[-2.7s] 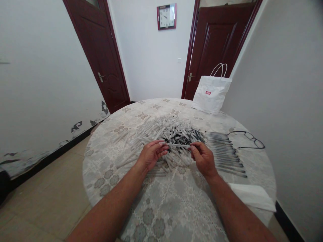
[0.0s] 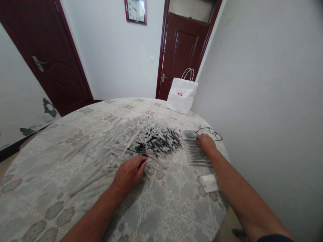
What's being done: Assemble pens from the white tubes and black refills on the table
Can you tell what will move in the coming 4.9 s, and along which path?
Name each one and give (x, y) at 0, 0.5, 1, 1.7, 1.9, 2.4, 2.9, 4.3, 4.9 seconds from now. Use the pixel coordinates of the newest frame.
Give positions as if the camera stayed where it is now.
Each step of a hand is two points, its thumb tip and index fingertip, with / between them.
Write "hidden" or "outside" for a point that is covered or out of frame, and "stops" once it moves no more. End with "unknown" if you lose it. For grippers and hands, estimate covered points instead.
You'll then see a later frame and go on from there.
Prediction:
white pen tube: hidden hidden hidden hidden (151, 160) (140, 155) (135, 155) (142, 165) (138, 154)
thin black refill: hidden hidden hidden hidden hidden hidden (157, 158) (153, 160) (150, 157)
left hand: (146, 164)/(148, 161) (142, 161)/(144, 158) (141, 161)/(143, 158) (141, 164)/(145, 162) (142, 162)/(145, 160) (143, 156)/(144, 157) (140, 154)/(139, 155) (152, 166)/(154, 165) (140, 155)/(142, 155)
right hand: (199, 140)/(197, 140) (195, 141)/(194, 140) (158, 162)/(161, 160) (155, 168)/(158, 166) (158, 160)/(160, 159) (147, 169)/(147, 161) (158, 161)/(162, 160) (157, 158)/(157, 158) (154, 159)/(151, 158)

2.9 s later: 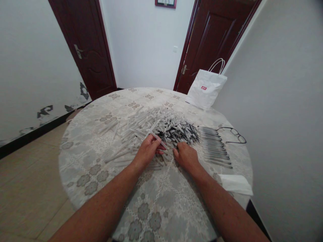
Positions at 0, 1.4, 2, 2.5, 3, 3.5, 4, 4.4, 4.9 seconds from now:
white pen tube: (158, 139) (163, 149) (161, 139) (151, 133) (145, 130) (156, 137) (165, 146) (157, 137) (159, 139)
thin black refill: (175, 147) (174, 147) (170, 144) (172, 141) (170, 141) (171, 143) hidden hidden hidden
left hand: (163, 139)/(161, 140) (172, 152)/(173, 152) (163, 140)/(164, 140) (151, 131)/(151, 131) (146, 129)/(146, 129) (159, 135)/(158, 135) (168, 146)/(168, 148) (157, 135)/(158, 138) (160, 137)/(160, 140)
right hand: (175, 149)/(178, 150) (178, 146)/(177, 146) (174, 147)/(171, 145) (179, 143)/(179, 144) (179, 145)/(178, 147) (178, 146)/(177, 147) (176, 154)/(175, 152) (180, 145)/(176, 144) (177, 147)/(174, 147)

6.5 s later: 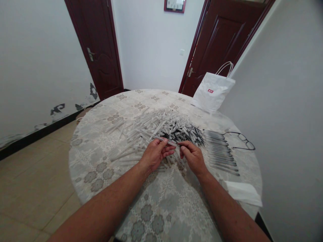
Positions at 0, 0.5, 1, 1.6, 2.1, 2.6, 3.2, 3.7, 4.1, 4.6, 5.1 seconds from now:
white pen tube: (165, 141) (165, 141) (166, 141) (166, 141) (166, 141) (166, 141) (166, 141) (169, 142) (218, 135) (219, 135) (205, 136)
left hand: (168, 139)/(168, 142) (169, 140)/(168, 142) (171, 143)/(171, 144) (171, 143)/(171, 143) (171, 143)/(170, 143) (171, 143)/(171, 144) (172, 143)/(172, 145) (176, 145)/(175, 147) (178, 151)/(178, 150) (189, 157)/(187, 158) (183, 146)/(182, 144)
right hand: (182, 148)/(179, 145) (179, 149)/(179, 147) (183, 149)/(181, 143) (181, 150)/(180, 149) (181, 150)/(181, 147) (181, 151)/(181, 147) (182, 150)/(180, 152) (181, 151)/(179, 147) (217, 138)/(213, 134) (218, 137)/(213, 135) (209, 138)/(206, 135)

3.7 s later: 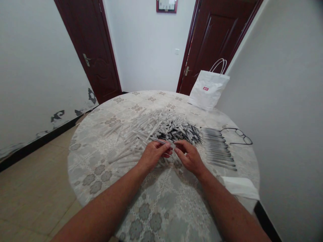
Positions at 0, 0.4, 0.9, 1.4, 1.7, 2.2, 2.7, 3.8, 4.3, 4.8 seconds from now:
white pen tube: (164, 142) (211, 132) (212, 132) (200, 133) (179, 139) (177, 140) (176, 141) (168, 143) (169, 144) (174, 145)
left hand: (171, 144)/(171, 146) (174, 150)/(174, 149) (186, 156)/(184, 156) (178, 145)/(178, 142) (164, 140)/(162, 138) (165, 143)/(166, 140) (166, 143)/(165, 138) (158, 136)/(160, 136) (161, 137)/(161, 136) (172, 144)/(171, 143)
right hand: (176, 150)/(175, 146) (210, 134)/(207, 131) (211, 134)/(207, 132) (204, 135)/(201, 133) (192, 140)/(189, 139) (192, 141)/(190, 139) (191, 143)/(188, 141) (177, 149)/(175, 150) (178, 148)/(178, 152) (177, 149)/(175, 148)

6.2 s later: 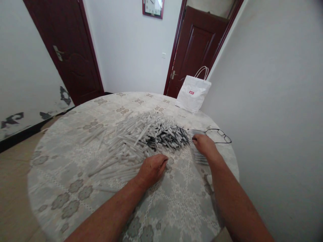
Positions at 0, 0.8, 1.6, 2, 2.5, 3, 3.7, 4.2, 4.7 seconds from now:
white pen tube: hidden hidden (154, 147) (153, 146) (153, 146) (152, 146) (153, 145) (163, 144) (152, 144)
thin black refill: hidden hidden hidden hidden hidden (179, 143) (168, 151) (166, 168) (174, 143)
left hand: (166, 162)/(168, 162) (164, 160)/(166, 158) (163, 151)/(164, 150) (159, 147)/(158, 148) (159, 147)/(160, 149) (160, 148)/(161, 150) (162, 149)/(164, 148) (167, 156)/(169, 161) (156, 145)/(157, 145)
right hand: (194, 141)/(193, 141) (171, 153)/(174, 153) (166, 153)/(165, 153) (181, 142)/(179, 141) (189, 143)/(188, 140) (181, 146)/(179, 146) (170, 154)/(171, 153) (170, 148)/(166, 147) (184, 139)/(184, 140)

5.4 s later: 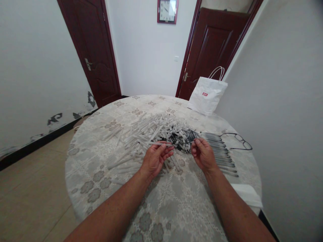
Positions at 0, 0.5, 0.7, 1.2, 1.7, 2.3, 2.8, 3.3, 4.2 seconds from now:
white pen tube: (161, 144) (163, 144) (166, 148) (163, 144) (163, 144) (162, 144) (158, 143) (159, 144) (162, 145)
thin black refill: (184, 144) (177, 149) hidden hidden hidden hidden hidden hidden hidden
small pen tip: hidden hidden hidden hidden hidden hidden (186, 152) (180, 149) (174, 149)
left hand: (167, 145)/(166, 144) (168, 146)/(167, 145) (173, 151)/(172, 150) (167, 146)/(166, 147) (167, 146)/(166, 146) (165, 144)/(164, 144) (164, 143)/(162, 143) (164, 144)/(163, 144) (166, 147)/(166, 146)
right hand: (196, 141)/(196, 142) (185, 153)/(182, 150) (179, 156)/(180, 155) (194, 143)/(193, 142) (206, 154)/(201, 151) (196, 158)/(192, 158) (188, 155)/(185, 154) (183, 153)/(180, 150) (175, 151)/(175, 148)

